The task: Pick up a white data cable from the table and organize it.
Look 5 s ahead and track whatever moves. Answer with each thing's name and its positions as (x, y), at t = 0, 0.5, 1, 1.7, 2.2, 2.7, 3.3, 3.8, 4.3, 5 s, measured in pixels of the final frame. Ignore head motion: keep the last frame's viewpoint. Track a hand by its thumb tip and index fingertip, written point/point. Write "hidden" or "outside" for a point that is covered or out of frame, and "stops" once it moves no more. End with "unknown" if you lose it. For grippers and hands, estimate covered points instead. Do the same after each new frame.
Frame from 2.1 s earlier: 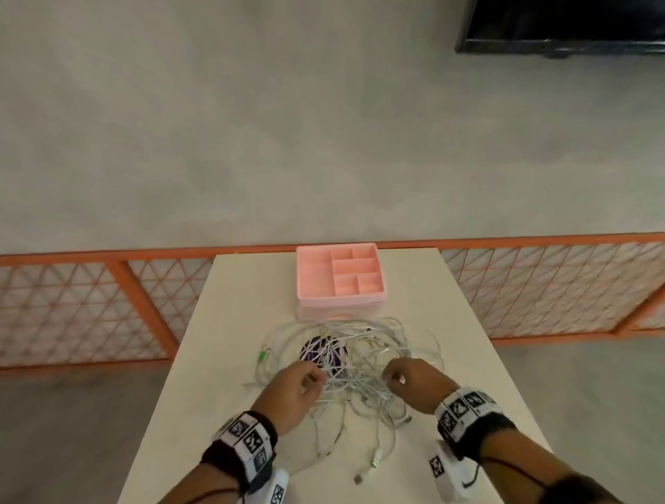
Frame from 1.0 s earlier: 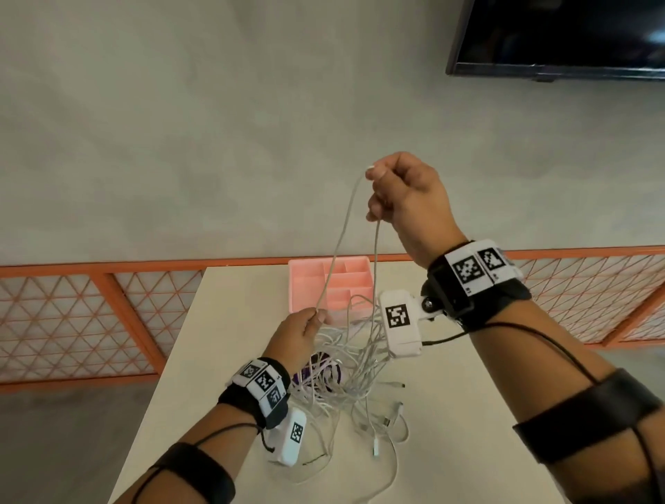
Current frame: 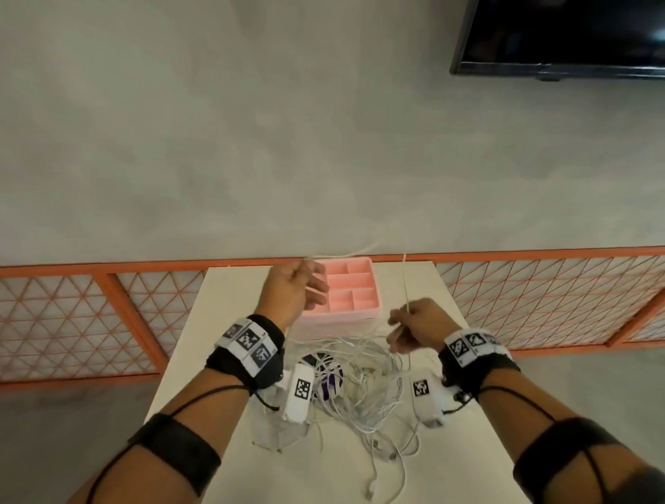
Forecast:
tangle of white cables: (353, 385) (346, 358) (335, 364) (345, 377) (342, 399) (355, 404) (334, 414) stops
white USB cable: (374, 244) (359, 239) (334, 251) (328, 287) (336, 324) (382, 294) (347, 308) (310, 269) (268, 294) (319, 262)
left hand: (307, 263)/(323, 273) (352, 303)/(365, 312) (325, 261)/(341, 271) (337, 285)/(348, 292) (351, 362)/(354, 357) (346, 396)/(342, 385) (342, 308)/(357, 293) (260, 225)/(264, 226) (255, 248)/(275, 258) (294, 282)/(306, 300)
right hand: (395, 315)/(395, 330) (391, 184)/(379, 199) (344, 342)/(342, 334) (349, 351)/(347, 347) (358, 345)/(360, 354) (390, 290)/(391, 301) (352, 303)/(344, 309) (342, 339)/(340, 357) (383, 309)/(375, 325) (353, 292)/(362, 277)

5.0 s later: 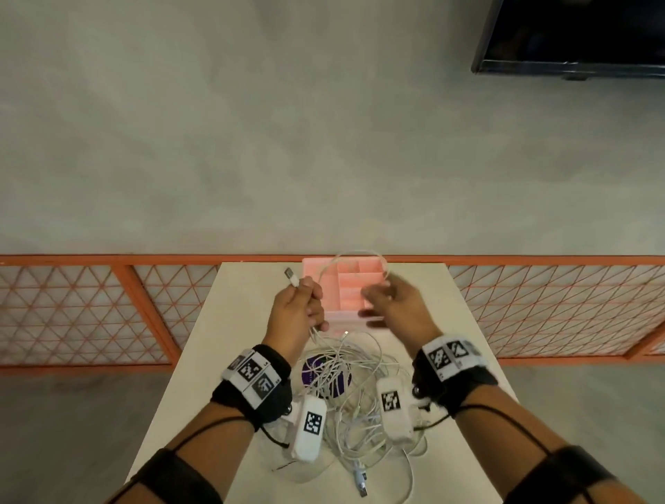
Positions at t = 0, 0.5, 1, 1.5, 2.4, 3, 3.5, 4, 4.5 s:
tangle of white cables: (351, 397) (351, 397) (351, 397) (351, 397) (328, 399) (331, 406) (346, 408) stops
white USB cable: (332, 260) (311, 276) (297, 281) (325, 273) (314, 295) (317, 320) (336, 303) (346, 303) (341, 275)
left hand: (307, 279)/(318, 297) (295, 228)/(312, 245) (283, 227)/(302, 246) (312, 308)/(328, 329) (314, 295)/(329, 304) (315, 330)/(329, 333) (299, 341)/(318, 335) (305, 319)/(324, 312) (322, 315)/(342, 319)
right hand: (366, 291)/(375, 276) (309, 376)/(310, 349) (299, 388)/(294, 388) (340, 238)/(333, 252) (313, 318)/(317, 312) (330, 322)/(334, 328) (364, 273)/(361, 280) (374, 265)/(371, 273) (359, 268)/(368, 270)

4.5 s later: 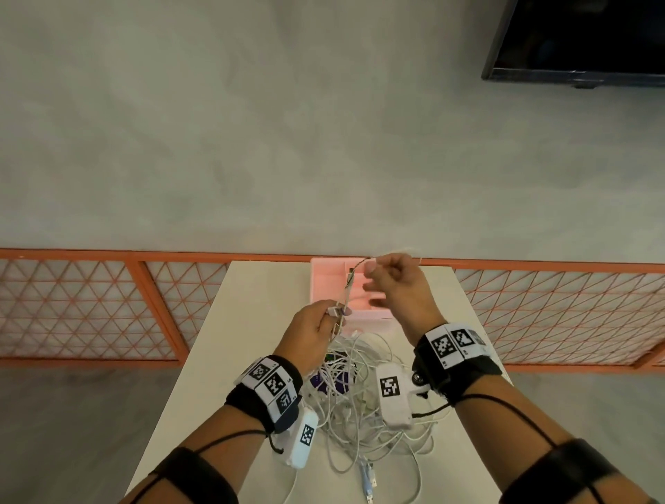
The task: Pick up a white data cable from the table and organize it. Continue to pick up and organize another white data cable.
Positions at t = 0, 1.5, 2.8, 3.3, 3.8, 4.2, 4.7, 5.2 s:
white USB cable: (351, 272) (372, 234) (324, 286) (354, 310) (328, 314) (364, 287) (381, 272) (388, 300)
left hand: (332, 311)/(350, 316) (312, 304)/(326, 318) (301, 217)/(334, 235) (338, 275)/(367, 290) (226, 241)/(252, 251) (283, 260)/(307, 275) (330, 268)/(351, 268) (349, 290)/(369, 307)
right hand: (368, 266)/(377, 268) (393, 239)/(394, 232) (529, 323)/(522, 330) (356, 373)/(354, 324) (406, 333)/(413, 351) (409, 261)/(401, 274) (385, 257)/(384, 249) (384, 283)/(383, 292)

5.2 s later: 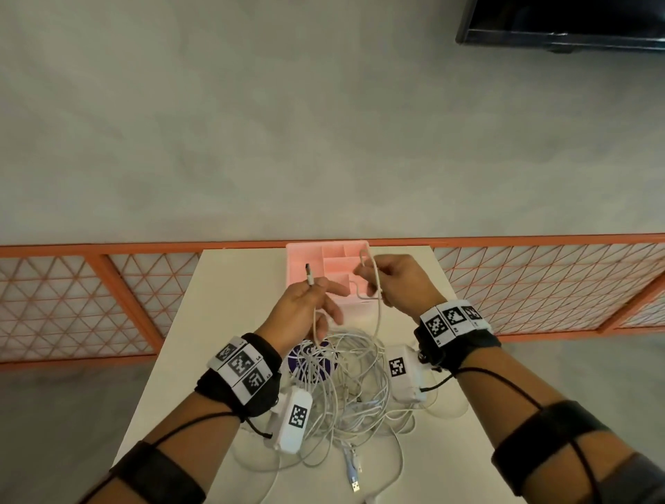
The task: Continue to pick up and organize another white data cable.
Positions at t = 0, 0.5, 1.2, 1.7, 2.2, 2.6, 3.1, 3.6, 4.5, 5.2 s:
tangle of white cables: (341, 385) (341, 385) (341, 385) (341, 385) (341, 385) (341, 385) (341, 385) (341, 385) (330, 399) (337, 394)
white USB cable: (364, 286) (416, 294) (415, 355) (421, 353) (421, 370) (423, 364) (426, 372) (427, 375) (313, 326) (296, 310)
white USB cable: hidden hidden hidden hidden hidden hidden hidden hidden (331, 328) (349, 297)
left hand: (322, 278)/(344, 294) (298, 311)/(312, 336) (279, 319)/(291, 330) (275, 301)/(289, 297) (228, 335)/(240, 334) (285, 341)/(291, 349) (283, 343)/(293, 356) (302, 353)/(313, 366) (320, 334)/(330, 342) (303, 316)/(319, 321)
right hand: (359, 268)/(358, 277) (525, 229)/(508, 220) (463, 401)/(464, 382) (323, 350)/(327, 369) (503, 429)/(510, 432) (422, 366)/(415, 371) (362, 401)/(362, 409) (352, 401)/(352, 395) (336, 328)/(343, 330) (364, 293)/(374, 290)

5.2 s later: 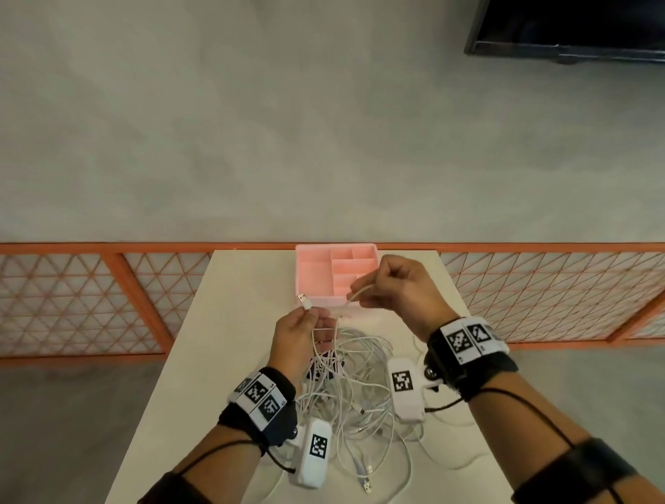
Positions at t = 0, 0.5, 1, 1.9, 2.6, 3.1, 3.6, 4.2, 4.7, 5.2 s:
white USB cable: (308, 307) (336, 313) (330, 308) (249, 270) (308, 295) (309, 255) (221, 258) (296, 333) (303, 328) (302, 331)
white USB cable: (359, 293) (345, 321) (340, 311) (266, 313) (317, 296) (344, 317) (260, 310) (307, 334) (312, 328) (313, 330)
left hand: (314, 312)/(329, 318) (336, 320)/(344, 334) (334, 318)/(347, 322) (259, 279)/(269, 277) (314, 302)/(322, 308) (321, 261)/(330, 265) (233, 260)/(239, 262) (301, 340)/(308, 346) (307, 334)/(315, 341) (307, 337)/(317, 344)
right hand: (374, 290)/(384, 286) (342, 323)/(345, 320) (342, 304)/(331, 286) (437, 340)/(432, 346) (510, 352)/(499, 343) (351, 341)/(366, 359) (557, 432)/(548, 416) (535, 467)/(511, 424) (409, 417)/(403, 424) (417, 443)/(415, 445)

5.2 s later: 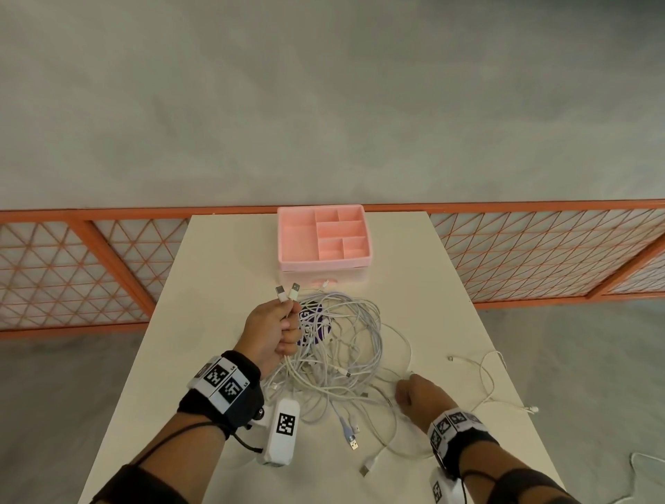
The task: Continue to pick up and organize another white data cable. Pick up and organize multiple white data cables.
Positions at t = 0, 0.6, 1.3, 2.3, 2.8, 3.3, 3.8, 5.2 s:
tangle of white cables: (330, 351) (333, 337) (317, 350) (318, 340) (317, 336) (307, 341) (306, 338) (288, 343)
white USB cable: (283, 297) (287, 284) (287, 278) (241, 272) (272, 255) (291, 265) (295, 263) (277, 262)
white USB cable: (294, 296) (296, 284) (294, 280) (247, 268) (279, 254) (298, 266) (305, 263) (285, 261)
left hand: (288, 304)/(298, 311) (296, 295)/(310, 294) (301, 288)/(310, 295) (254, 279)/(255, 284) (291, 258)/(303, 267) (306, 272)/(317, 281) (308, 271)/(311, 284) (295, 266)/(303, 271)
right hand: (402, 401)/(400, 403) (393, 297)/(392, 301) (318, 286)/(318, 288) (376, 317)/(374, 324) (334, 288)/(328, 283) (382, 210)/(381, 193) (320, 272)/(329, 280) (314, 247)/(309, 260)

